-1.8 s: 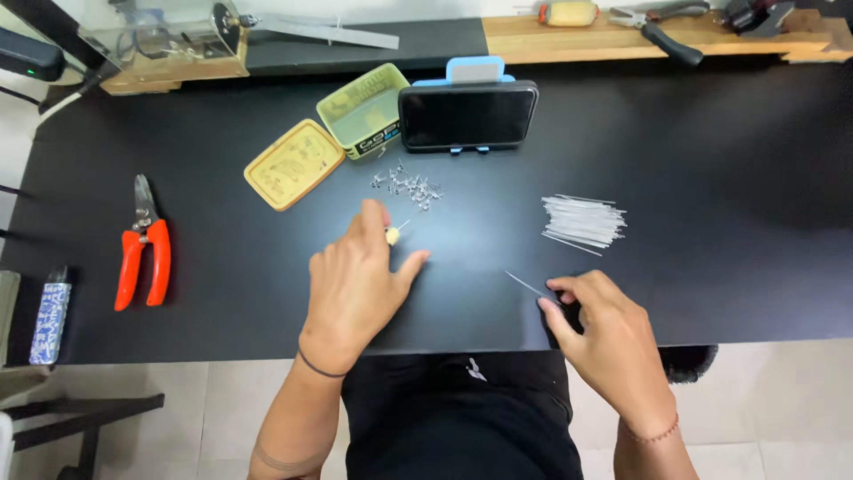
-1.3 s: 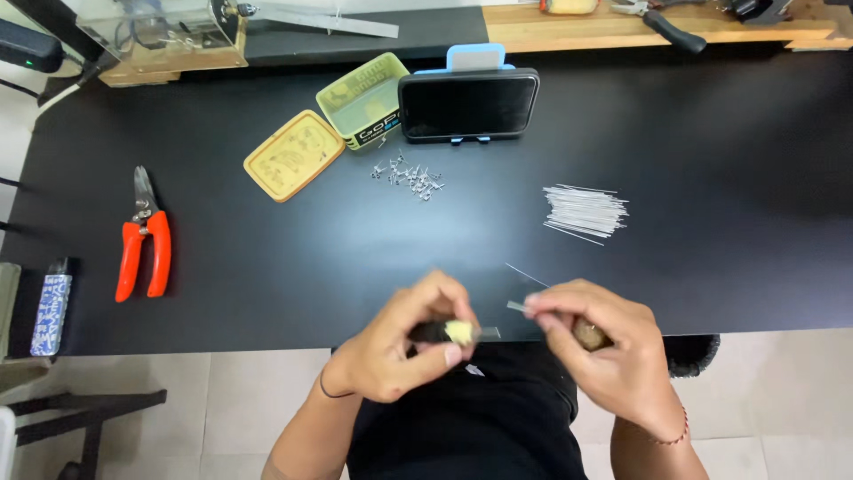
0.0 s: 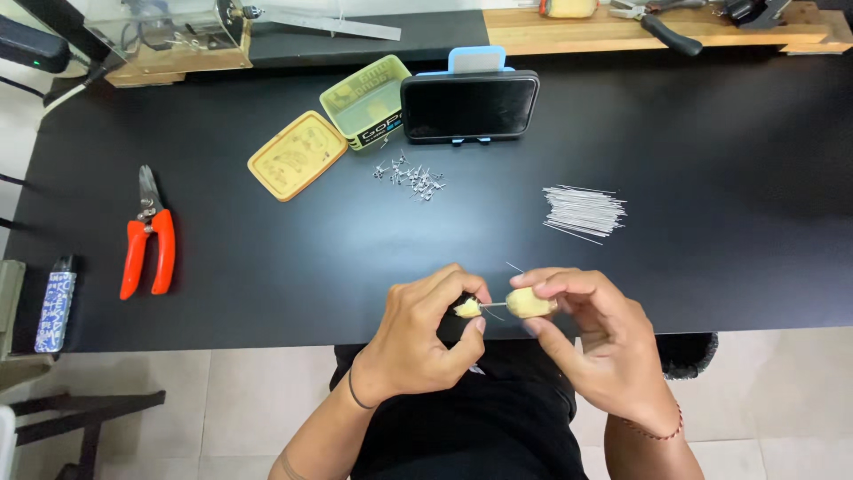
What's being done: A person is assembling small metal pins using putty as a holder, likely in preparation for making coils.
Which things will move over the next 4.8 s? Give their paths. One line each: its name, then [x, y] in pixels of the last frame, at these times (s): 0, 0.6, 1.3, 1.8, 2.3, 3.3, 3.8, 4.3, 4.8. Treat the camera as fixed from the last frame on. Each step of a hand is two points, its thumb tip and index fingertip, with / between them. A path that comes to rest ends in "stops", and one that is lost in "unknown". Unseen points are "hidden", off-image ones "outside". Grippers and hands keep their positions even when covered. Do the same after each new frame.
black coiling jig with yellow putty and metal rod: [462, 309] [475, 322] [481, 345] [471, 327] [471, 316] [418, 325] [465, 399] [460, 368] [454, 343]
yellow putty-covered winding cap: [529, 303] [514, 320] [510, 334] [507, 312] [510, 305] hidden hidden [565, 388] [521, 336]
thin silver wire: [490, 313] [493, 355] [485, 319] [486, 314] [487, 310] hidden hidden hidden hidden
thin silver wire: [521, 271] [521, 271] [521, 271] [521, 271] [521, 271] [501, 343] [488, 389] [479, 375] [480, 345]
left hand: [477, 319]/[482, 304] [479, 333]/[482, 317] [483, 351]/[493, 332] [476, 332]/[493, 315] [475, 319]/[470, 311] [438, 329]/[422, 305] [469, 409]/[475, 392] [471, 384]/[488, 360] [469, 352]/[470, 338]
right hand: [532, 320]/[541, 293] [514, 329]/[518, 305] [525, 312]/[529, 354] [530, 294]/[534, 335] [517, 298]/[515, 313] [513, 350]/[513, 346] [513, 366]/[495, 383] [513, 364]/[495, 373] [528, 354]/[535, 329]

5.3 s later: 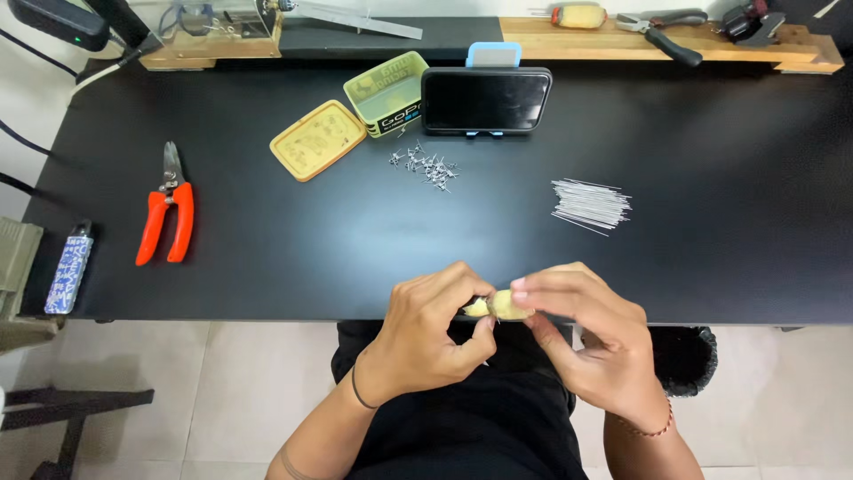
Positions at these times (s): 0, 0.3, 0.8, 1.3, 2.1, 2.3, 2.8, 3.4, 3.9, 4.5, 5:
black coiling jig with yellow putty and metal rod: [473, 308] [476, 306] [481, 303] [486, 300] [440, 234] [430, 221] [473, 314] [477, 349] [466, 301] [481, 304] [494, 308]
yellow putty-covered winding cap: [510, 305] [526, 314] [522, 303] [516, 295] [567, 303] [580, 305] [615, 311] [577, 299] [544, 288] [519, 301] [522, 302]
thin silver wire: [489, 324] [501, 285] [498, 295] [496, 305] hidden hidden hidden hidden hidden hidden hidden
thin silver wire: hidden hidden hidden hidden hidden hidden [547, 282] [501, 349] [494, 305] [498, 309] [498, 300]
left hand: [484, 316]/[484, 303] [491, 318]/[507, 302] [484, 308]/[519, 290] [488, 303]/[503, 289] [406, 221]/[409, 210] [425, 232]/[421, 218] [487, 325]/[481, 298] [483, 359]/[491, 347] [481, 315]/[487, 295] [491, 314]/[495, 297] [490, 313]/[507, 290]
right hand: [527, 310]/[519, 306] [538, 287]/[568, 323] [547, 283]/[536, 322] [527, 293]/[524, 282] [594, 229]/[583, 219] [593, 233]/[591, 230] [572, 284]/[561, 264] [531, 328]/[513, 339] [553, 310]/[525, 316] [541, 305]/[530, 296] [545, 294]/[521, 281]

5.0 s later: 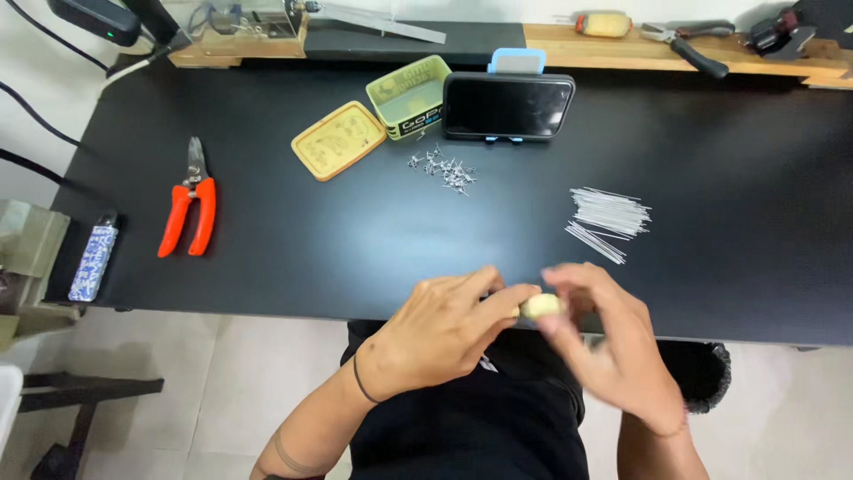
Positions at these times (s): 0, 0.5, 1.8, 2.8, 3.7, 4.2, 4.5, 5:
black coiling jig with yellow putty and metal rod: [512, 312] [502, 296] [451, 216] [506, 347] [504, 302] [518, 316] [516, 306] [509, 301]
thin silver wire: hidden hidden [591, 238] [523, 351] [523, 310] [536, 285] [528, 321] [525, 309]
left hand: [508, 317]/[526, 294] [502, 305]/[521, 284] [445, 229]/[442, 207] [510, 358]/[515, 344] [514, 319]/[521, 296] [523, 327]/[519, 301] [514, 312]/[535, 293] [515, 307]/[511, 291]
right hand: [565, 299]/[540, 286] [539, 311]/[550, 298] [607, 255]/[607, 249] [554, 328]/[536, 338] [559, 325]/[563, 286] [560, 306]/[572, 324] [550, 316]/[561, 302] [548, 308]/[553, 289]

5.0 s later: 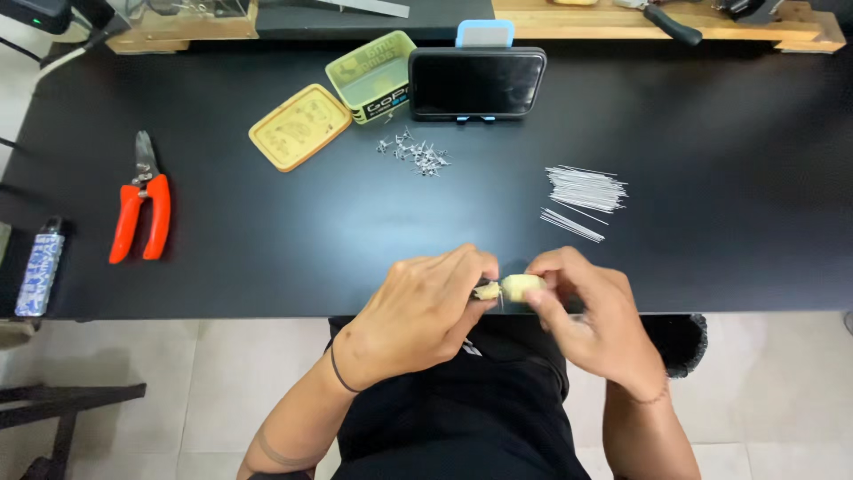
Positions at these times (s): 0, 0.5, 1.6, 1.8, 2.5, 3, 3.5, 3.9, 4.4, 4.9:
black coiling jig with yellow putty and metal rod: [485, 291] [489, 287] [459, 276] [458, 280] [482, 337] [470, 292] [483, 294] [506, 304] [493, 290] [487, 284]
yellow putty-covered winding cap: [522, 288] [524, 283] [614, 269] [612, 268] [575, 276] [544, 282] [520, 292] [534, 299] [525, 284] [522, 281]
thin silver wire: [503, 297] [504, 279] hidden hidden hidden hidden hidden hidden hidden hidden
thin silver wire: hidden hidden [560, 232] [552, 232] [504, 340] [498, 298] [500, 299] [512, 268] [502, 301] [500, 291]
left hand: [492, 297]/[487, 281] [492, 288]/[488, 280] [477, 288]/[465, 264] [476, 291]/[463, 265] [489, 350]/[496, 336] [482, 305]/[489, 286] [495, 304]/[497, 290] [496, 304]/[529, 284] [494, 292]/[512, 276] [492, 288]/[503, 277]
right hand: [526, 295]/[530, 275] [531, 263]/[530, 301] [578, 245]/[574, 246] [576, 242]/[569, 239] [539, 311]/[515, 325] [546, 313]/[522, 305] [540, 298]/[533, 295] [555, 281]/[528, 309] [536, 278]/[527, 266] [526, 294]/[529, 275]

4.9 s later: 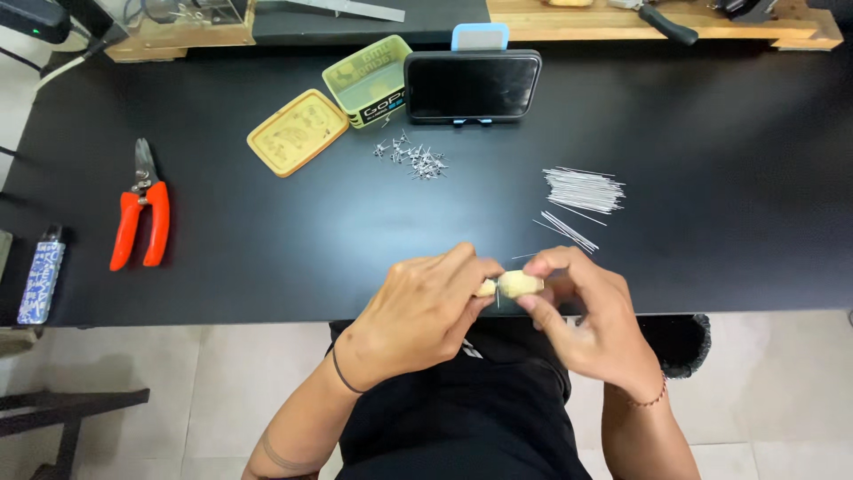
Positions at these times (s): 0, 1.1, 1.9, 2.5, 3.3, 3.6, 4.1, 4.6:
black coiling jig with yellow putty and metal rod: [484, 288] [424, 237] [474, 349] [465, 296] [479, 298] [480, 295] [481, 291] [483, 287]
yellow putty-covered winding cap: [520, 284] hidden hidden [537, 288] [517, 293] [529, 302] [522, 287] [516, 283]
thin silver wire: [530, 256] [508, 317] [500, 344] [496, 301] [496, 304] [505, 269] [499, 279] [492, 289]
left hand: [489, 292]/[500, 281] [434, 246]/[420, 233] [480, 356]/[486, 343] [476, 309]/[482, 288] [487, 306]/[488, 290] [487, 303]/[527, 282] [488, 297]/[516, 274] [488, 291]/[500, 275]
right hand: [523, 297]/[526, 279] [517, 318]/[519, 315] [523, 324]/[507, 338] [551, 314]/[531, 313] [530, 302]/[528, 283] [547, 278]/[515, 309] [541, 274]/[516, 275] [522, 299]/[525, 280]

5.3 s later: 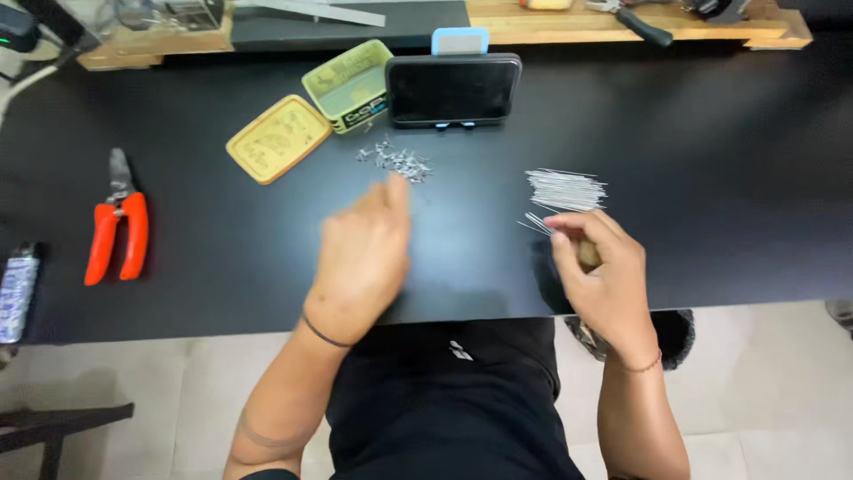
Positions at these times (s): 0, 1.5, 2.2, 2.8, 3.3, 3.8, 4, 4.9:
black coiling jig with yellow putty and metal rod: hidden [468, 312] [471, 292] [489, 305] [474, 292] [467, 283] [474, 288] [438, 272]
yellow putty-covered winding cap: [588, 253] hidden [521, 287] [518, 298] [506, 285] [503, 278] [508, 283] [602, 279]
thin silver wire: hidden [485, 319] [490, 295] [487, 299] [484, 302] [482, 289] [487, 279] hidden
left hand: [403, 226]/[407, 212] [480, 329]/[497, 310] [484, 307]/[490, 289] [482, 304]/[513, 283] [474, 294]/[492, 277] [472, 291]/[480, 279] [476, 284]/[469, 284] [449, 274]/[438, 252]
right hand: [563, 235]/[545, 222] [525, 315]/[504, 319] [529, 303]/[530, 275] [540, 283]/[514, 313] [514, 290]/[513, 267] [507, 289]/[510, 271] [518, 261]/[518, 295] [566, 255]/[560, 246]

